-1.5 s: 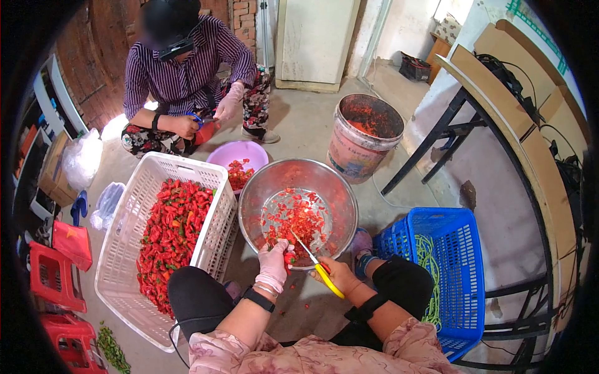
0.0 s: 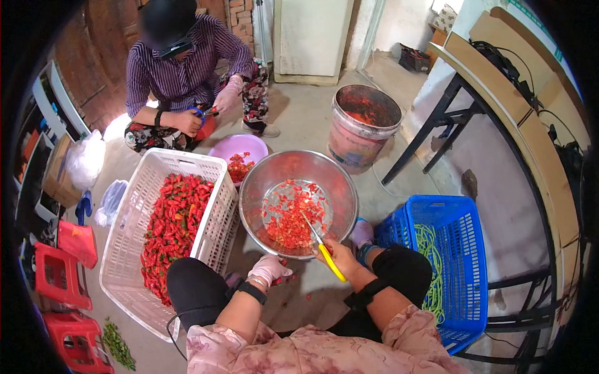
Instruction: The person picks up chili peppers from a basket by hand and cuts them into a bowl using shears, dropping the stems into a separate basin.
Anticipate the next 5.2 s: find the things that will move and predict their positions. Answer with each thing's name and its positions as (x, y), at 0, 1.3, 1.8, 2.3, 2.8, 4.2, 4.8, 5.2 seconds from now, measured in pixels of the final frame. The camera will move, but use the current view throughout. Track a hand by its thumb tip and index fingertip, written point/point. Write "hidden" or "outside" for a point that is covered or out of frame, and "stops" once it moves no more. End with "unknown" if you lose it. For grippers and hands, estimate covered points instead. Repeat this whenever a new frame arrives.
yellow-handled shears: (321, 245) (317, 251) (316, 251) (317, 252) (318, 251) (316, 251) stops
handful of red chili peppers: (282, 271) (278, 243) (287, 247) (287, 248) stops
left hand: (289, 270)/(284, 261) (276, 226)/(278, 225) (286, 230)/(286, 232) (288, 232)/(289, 233) (290, 237)/(289, 239) (286, 235)/(287, 236) stops
right hand: (315, 252)/(321, 247) (313, 264)/(321, 240) (309, 261)/(318, 243) (311, 261)/(320, 247) (312, 262)/(320, 246) (310, 263)/(317, 250) stops

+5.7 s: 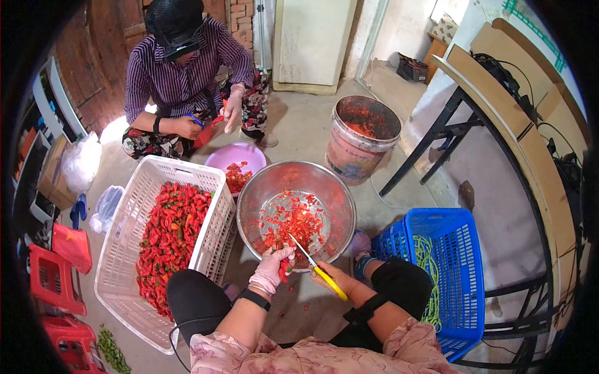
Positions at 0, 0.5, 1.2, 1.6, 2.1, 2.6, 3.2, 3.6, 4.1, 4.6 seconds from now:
left hand: (290, 248)/(290, 249) (288, 247)/(288, 248) (285, 244)/(289, 248) (286, 245)/(289, 248) (291, 244)/(289, 246) (288, 245)/(287, 247) (289, 249)/(288, 252) (282, 244)/(283, 249) (284, 247)/(284, 250) (286, 265)/(286, 264)
right hand: (311, 278)/(309, 270) (309, 275)/(310, 274) (312, 277)/(307, 275) (308, 277)/(306, 273) (308, 274)/(309, 273) (314, 272)/(306, 274) (315, 273)/(309, 276) (314, 272)/(309, 274) (313, 268)/(315, 271) (316, 266)/(320, 271)

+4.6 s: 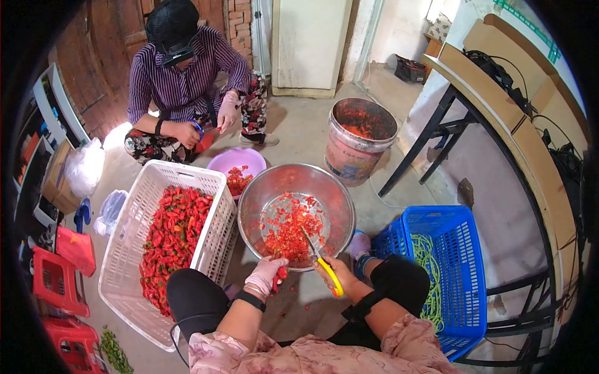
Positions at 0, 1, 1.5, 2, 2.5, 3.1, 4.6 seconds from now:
handful of red chili peppers: (279, 276) (286, 258) (286, 262) (289, 261) (290, 265) (288, 261) (283, 265)
left hand: (285, 263)/(286, 262) (281, 239)/(285, 240) (286, 244)/(283, 244) (289, 246)/(290, 247) (289, 248)/(286, 246) (290, 246)/(289, 245) (286, 243)/(289, 240)
right hand: (314, 263)/(318, 269) (306, 272)/(314, 260) (308, 272)/(314, 260) (309, 271)/(317, 257) (310, 273)/(317, 258) (316, 260)/(323, 246) (308, 269)/(310, 256)

